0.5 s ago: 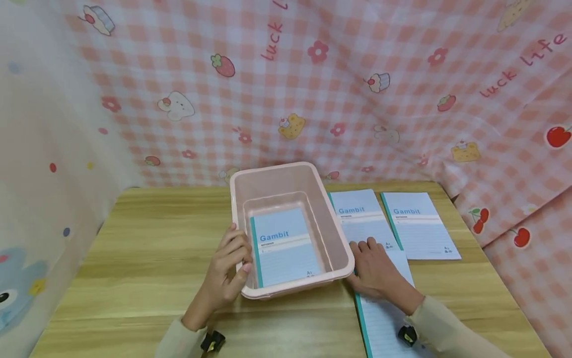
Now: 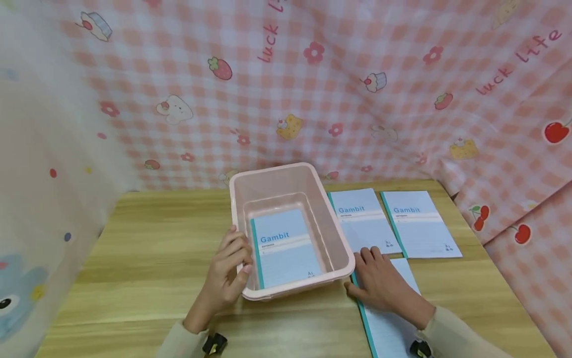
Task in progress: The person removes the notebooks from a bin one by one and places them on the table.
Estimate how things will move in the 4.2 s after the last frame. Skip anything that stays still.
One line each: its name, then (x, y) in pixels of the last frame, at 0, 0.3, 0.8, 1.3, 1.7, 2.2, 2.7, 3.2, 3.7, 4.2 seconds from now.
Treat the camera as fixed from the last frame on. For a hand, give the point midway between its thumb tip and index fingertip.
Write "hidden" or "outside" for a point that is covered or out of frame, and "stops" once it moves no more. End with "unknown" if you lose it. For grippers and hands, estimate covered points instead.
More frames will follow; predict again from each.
light blue Gambit notebook with teal spine: (393, 311) (392, 312) (382, 314) stops
right hand: (346, 267) (349, 265) (353, 222) (328, 192) (301, 178) (276, 169) (248, 191) (248, 210) (248, 219) (251, 223)

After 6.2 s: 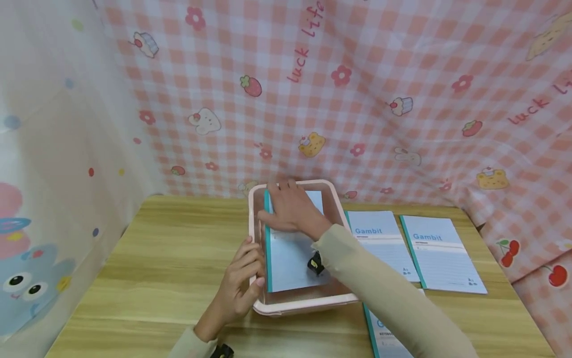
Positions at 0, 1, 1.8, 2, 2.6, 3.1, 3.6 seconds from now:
light blue Gambit notebook with teal spine: (297, 240) (319, 207) (413, 233) (430, 252) (482, 313) (483, 333) (484, 340)
right hand: (267, 204) (296, 159) (391, 185) (404, 202) (429, 257) (426, 288) (424, 297)

